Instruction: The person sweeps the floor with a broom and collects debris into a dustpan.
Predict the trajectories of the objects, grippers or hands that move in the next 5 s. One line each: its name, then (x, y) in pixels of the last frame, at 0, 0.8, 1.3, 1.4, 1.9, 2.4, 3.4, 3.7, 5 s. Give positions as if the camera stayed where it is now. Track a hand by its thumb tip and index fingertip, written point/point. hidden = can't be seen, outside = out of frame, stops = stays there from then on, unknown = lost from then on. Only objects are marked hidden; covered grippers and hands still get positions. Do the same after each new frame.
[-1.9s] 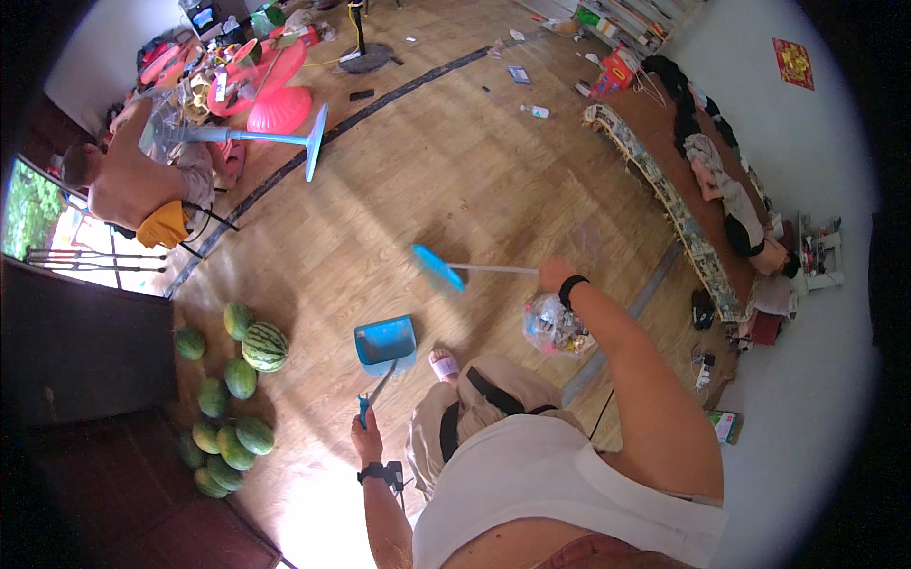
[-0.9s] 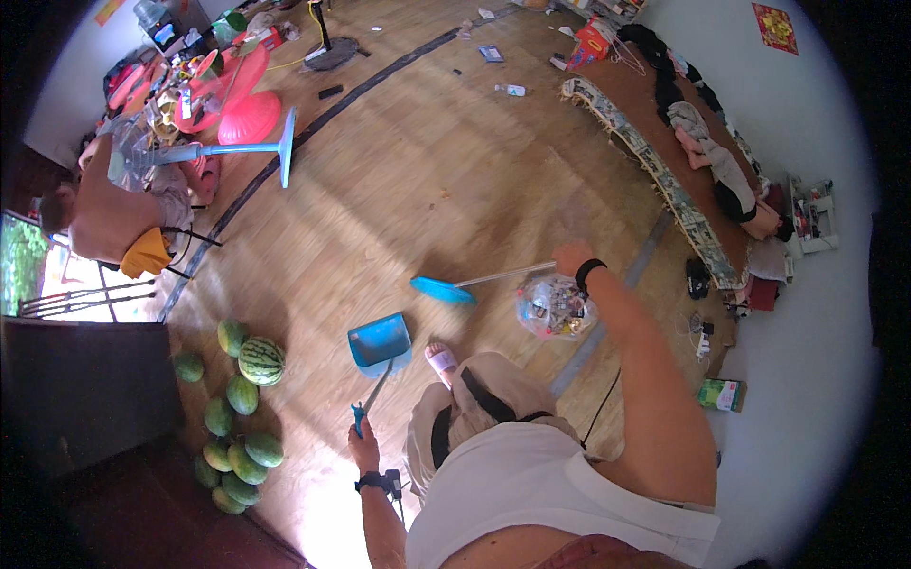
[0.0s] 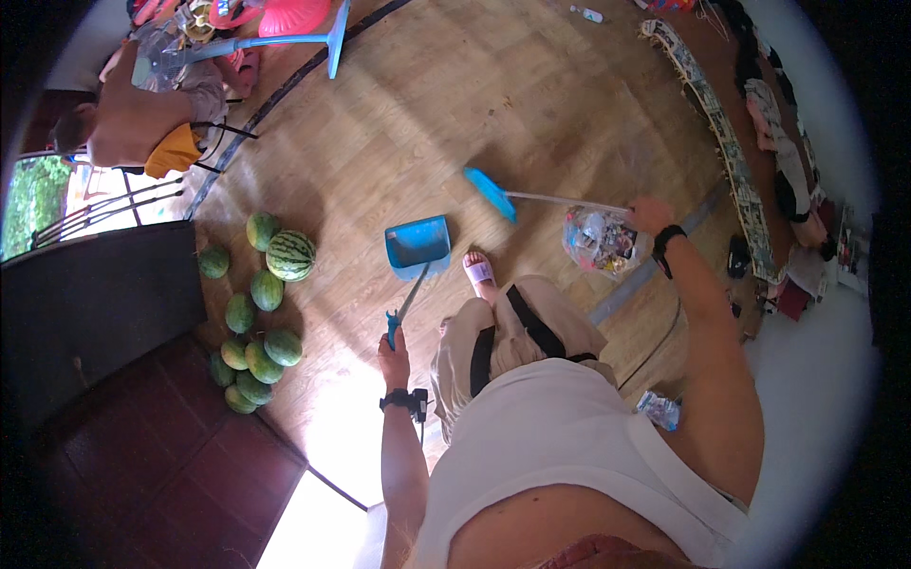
blue broom with metal handle: (548, 199) (526, 196) (530, 172) (529, 169) (540, 170) (441, 158) (442, 145) (393, 158) (337, 130)
blue long-handled dustpan: (420, 252) (419, 252) (415, 254) (413, 256) (404, 258) (345, 238) (322, 259) (315, 268) (268, 209)
left hand: (399, 331)/(399, 340) (398, 329)/(398, 339) (402, 329)/(401, 336) (402, 329)/(401, 335) (380, 313)/(381, 320) (345, 307)/(345, 312) (326, 329)/(328, 336) (328, 330)/(330, 336) (278, 267)/(284, 276)
right hand: (633, 212)/(635, 207) (607, 211)/(611, 209) (608, 182)/(612, 181) (605, 187)/(610, 185) (606, 196)/(613, 197) (522, 188)/(527, 186) (511, 168)/(510, 161) (466, 175)/(469, 167) (402, 111)/(411, 115)

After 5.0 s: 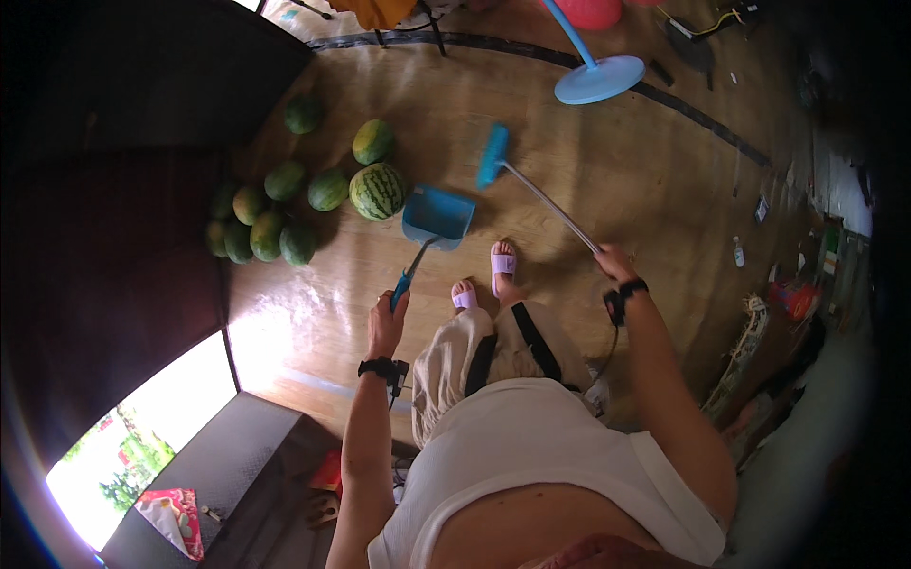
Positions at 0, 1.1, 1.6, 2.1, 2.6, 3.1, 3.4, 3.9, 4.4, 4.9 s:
blue broom with metal handle: (539, 192) (527, 83) (339, 68) (453, 91) (415, 64) (418, 75) (416, 60) (443, 89) (529, 116) (493, 78)
blue long-handled dustpan: (436, 223) (369, 192) (380, 146) (384, 139) (381, 140) (391, 134) (393, 135) (399, 134) (406, 137) (429, 142)
left hand: (405, 296)/(398, 298) (379, 240)/(377, 240) (387, 236)/(384, 241) (383, 232)/(379, 238) (386, 229)/(382, 237) (377, 226)/(372, 234) (378, 227)/(375, 233) (375, 228)/(372, 235) (376, 223)/(374, 231) (370, 230)/(368, 241)
right hand: (596, 254)/(596, 262) (685, 58)/(676, 47) (396, 72)/(403, 77) (535, 118)/(541, 127) (503, 78)/(510, 86) (483, 99)/(490, 109) (483, 79)/(490, 91) (515, 127)/(519, 142) (605, 168)/(608, 189) (544, 134)/(551, 156)

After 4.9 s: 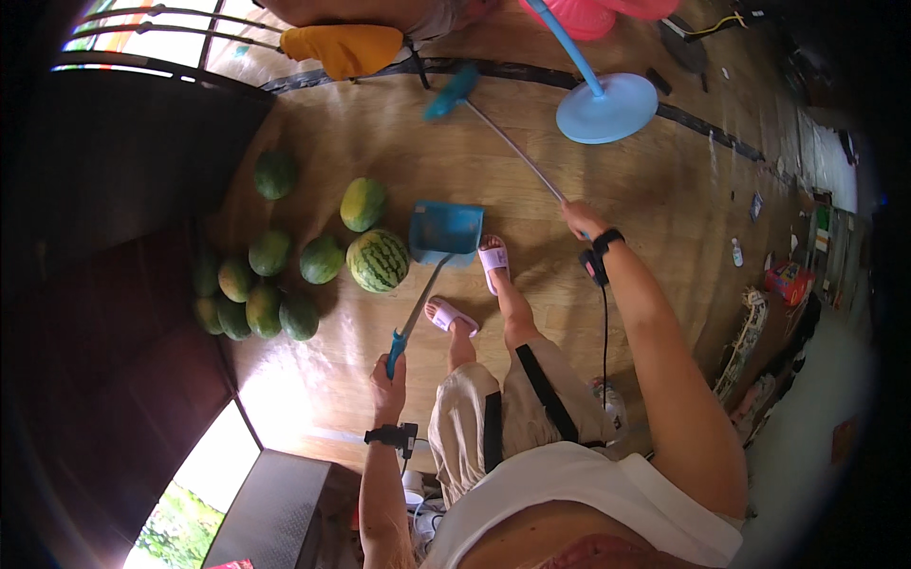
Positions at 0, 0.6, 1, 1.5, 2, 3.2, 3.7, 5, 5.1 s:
blue broom with metal handle: (503, 135) (614, 303) (553, 256) (594, 281) (656, 335) (677, 341) (636, 356) (596, 446) (611, 434)
blue long-handled dustpan: (446, 239) (454, 284) (478, 307) (518, 304) (541, 307) (578, 301) (616, 329) (634, 344) (635, 348)
left hand: (401, 358)/(399, 365) (402, 344)/(403, 351) (403, 376)/(402, 385) (446, 394)/(439, 397) (461, 378)/(452, 379) (508, 351)/(495, 354) (545, 352)/(529, 359) (598, 346)/(581, 336) (601, 350)/(583, 341)
right hand: (566, 202)/(575, 229) (622, 369)/(625, 374) (587, 334)/(589, 331) (621, 347)/(619, 338) (658, 393)/(658, 386) (682, 391)/(680, 391) (652, 409)/(650, 408) (580, 465)/(579, 471) (594, 449)/(594, 456)

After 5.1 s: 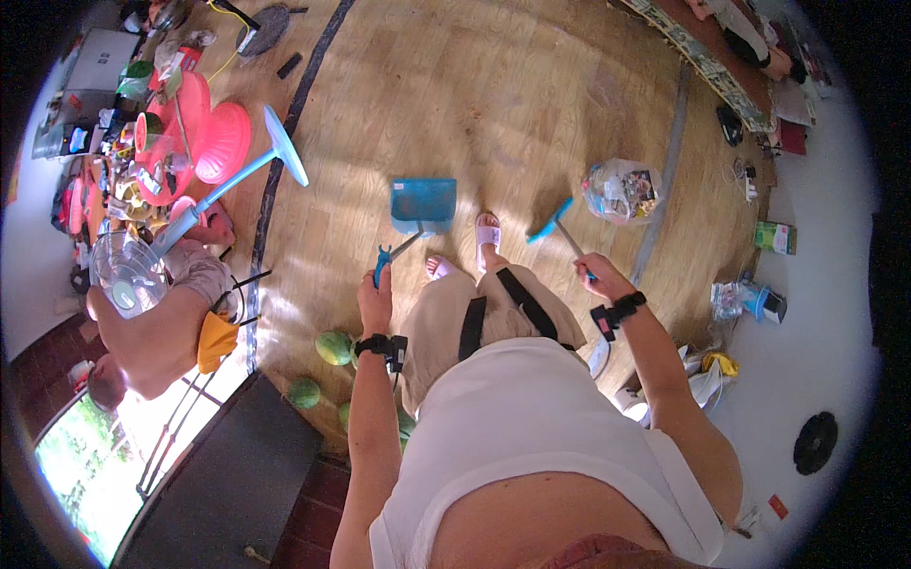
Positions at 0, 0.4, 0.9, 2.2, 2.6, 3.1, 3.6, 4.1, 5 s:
blue broom with metal handle: (567, 236) (543, 160) (561, 177) (537, 191) (501, 137) (549, 138) (576, 209) (591, 205) (613, 184)
blue long-handled dustpan: (423, 212) (434, 202) (429, 202) (431, 197) (425, 201) (424, 203) (449, 187) (457, 187) (455, 176)
left hand: (386, 269)/(384, 276) (399, 264)/(396, 275) (400, 252)/(396, 263) (397, 265)/(396, 275) (397, 271)/(393, 283) (392, 262)/(389, 272) (404, 251)/(403, 264) (414, 241)/(412, 255) (414, 234)/(415, 248)
right hand: (575, 263)/(583, 268) (552, 192)/(562, 195) (592, 246)/(598, 248) (549, 226)/(557, 231) (504, 165)/(514, 169) (579, 202)/(583, 208) (578, 243)/(583, 247) (607, 263)/(613, 269) (621, 220)/(627, 222)

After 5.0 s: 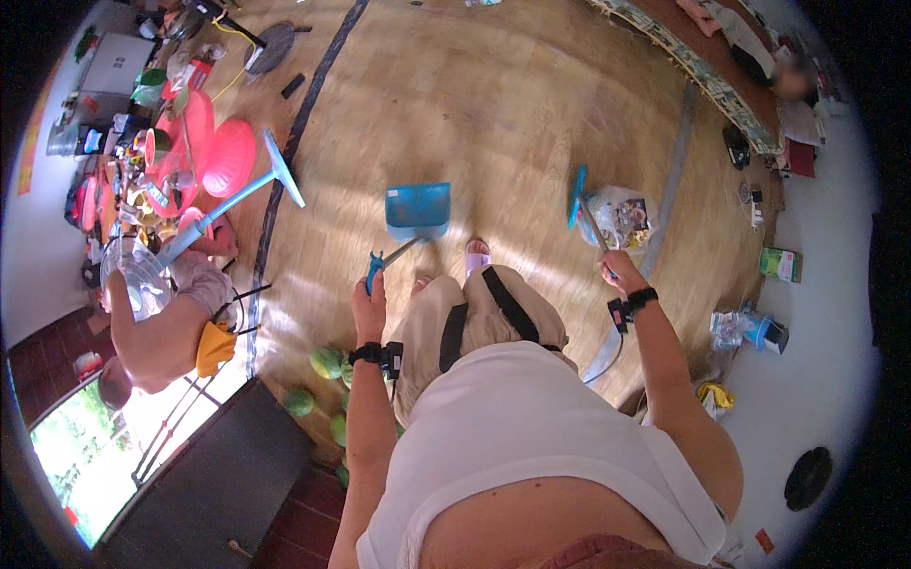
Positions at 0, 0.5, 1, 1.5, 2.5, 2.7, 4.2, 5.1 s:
blue broom with metal handle: (589, 219) (512, 172) (452, 208) (442, 172) (435, 180) (453, 159) (476, 137) (517, 100)
blue long-handled dustpan: (419, 218) (404, 219) (364, 224) (341, 231) (341, 226) (339, 222) (408, 181) (424, 159)
left hand: (377, 275)/(380, 286) (361, 274)/(365, 285) (330, 281)/(334, 290) (316, 279)/(317, 289) (315, 274)/(321, 283) (316, 271)/(322, 281) (397, 282)/(411, 294) (408, 239)/(417, 254)
right hand: (597, 256)/(602, 259) (539, 222)/(546, 226) (456, 229)/(464, 233) (447, 186)/(452, 191) (495, 241)/(495, 249) (537, 223)/(541, 221) (546, 107)/(552, 109) (582, 82)/(585, 84)

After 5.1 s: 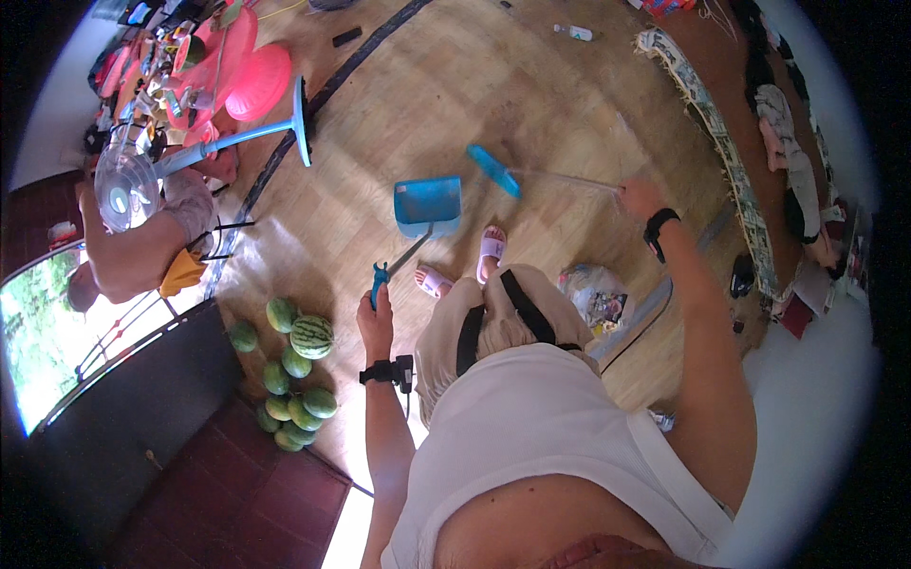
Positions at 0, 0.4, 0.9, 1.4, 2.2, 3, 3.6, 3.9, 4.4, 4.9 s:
blue broom with metal handle: (551, 175) (559, 162) (597, 247) (575, 206) (605, 327) (624, 410) (650, 329) (661, 321) (666, 318) (631, 240)
blue long-handled dustpan: (428, 212) (446, 203) (458, 199) (472, 203) (495, 244) (585, 291) (617, 299) (614, 289) (601, 261) (565, 224)
left hand: (382, 288)/(386, 301) (394, 274)/(397, 288) (407, 259)/(407, 270) (417, 253)/(413, 264) (427, 246)/(417, 254) (504, 296)/(493, 311) (548, 317)/(534, 330) (548, 307)/(531, 318) (528, 283)/(516, 295) (514, 249)/(502, 261)
right hand: (623, 190)/(625, 191) (629, 207)/(633, 205) (603, 291)/(609, 299) (577, 250)/(585, 261) (570, 390)/(571, 386) (606, 423)/(603, 425) (617, 352)/(622, 344) (640, 373)/(640, 366) (643, 336)/(645, 340) (619, 295)/(622, 291)

